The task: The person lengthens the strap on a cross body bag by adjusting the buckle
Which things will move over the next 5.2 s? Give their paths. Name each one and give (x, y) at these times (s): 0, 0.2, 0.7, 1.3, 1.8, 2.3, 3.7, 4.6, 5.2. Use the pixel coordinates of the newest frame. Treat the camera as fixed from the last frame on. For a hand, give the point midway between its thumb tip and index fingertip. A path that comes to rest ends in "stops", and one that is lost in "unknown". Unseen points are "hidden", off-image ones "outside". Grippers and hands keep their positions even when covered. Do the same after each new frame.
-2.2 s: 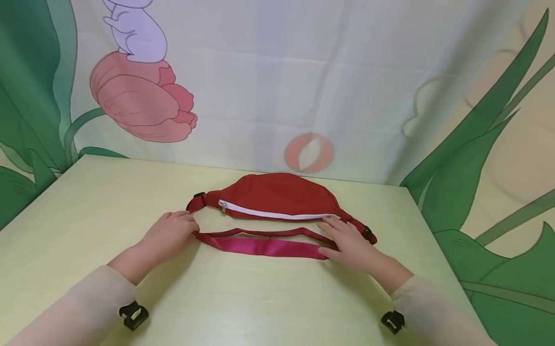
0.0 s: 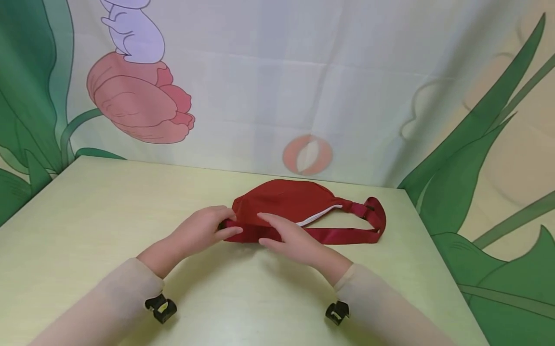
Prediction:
left hand: (241, 227) (247, 221) (247, 218) (248, 216) (248, 223) (249, 222) (254, 220) stops
right hand: (261, 224) (254, 223) (263, 213) (269, 217) (273, 221) (264, 222) stops

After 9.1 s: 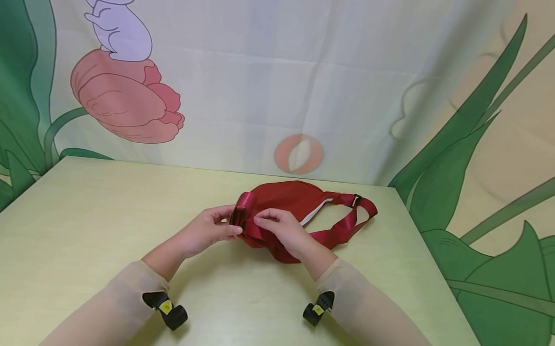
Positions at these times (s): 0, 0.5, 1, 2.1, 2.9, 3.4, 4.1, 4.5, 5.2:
left hand: (248, 216) (250, 218) (249, 215) (251, 221) (246, 221) (246, 225) (244, 228) (242, 229) (246, 223)

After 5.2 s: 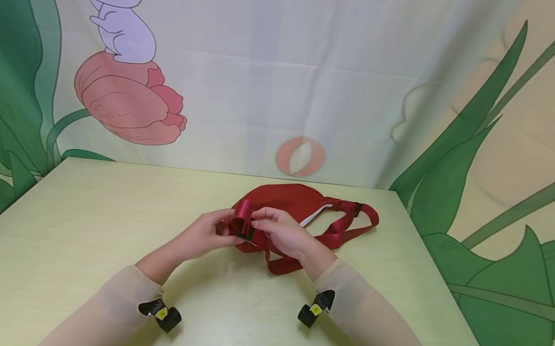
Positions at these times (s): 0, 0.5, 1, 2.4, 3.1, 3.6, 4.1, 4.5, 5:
red cross body bag with strap: (283, 207) (281, 206) (279, 206) (279, 205) (280, 206) (276, 208) (268, 208) (261, 208) (264, 201)
left hand: (247, 225) (244, 228) (241, 230) (249, 230) (243, 236) (232, 236) (215, 232) (208, 226) (243, 221)
right hand: (253, 217) (252, 218) (255, 219) (254, 219) (252, 224) (258, 225) (260, 224) (264, 221) (256, 221)

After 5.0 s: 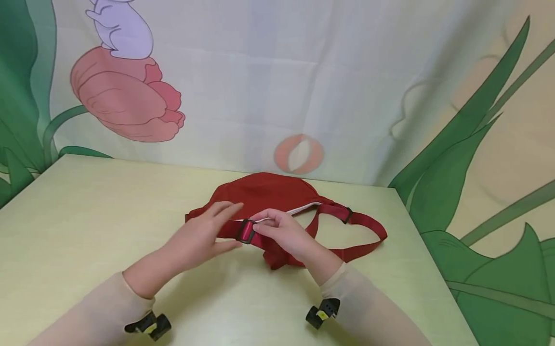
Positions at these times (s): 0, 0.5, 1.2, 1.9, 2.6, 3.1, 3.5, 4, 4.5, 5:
left hand: (242, 219) (246, 233) (244, 238) (243, 231) (250, 228) (250, 228) (251, 229) (249, 226) (248, 225) (252, 222)
right hand: (255, 219) (257, 232) (254, 236) (253, 228) (251, 229) (251, 227) (253, 226) stops

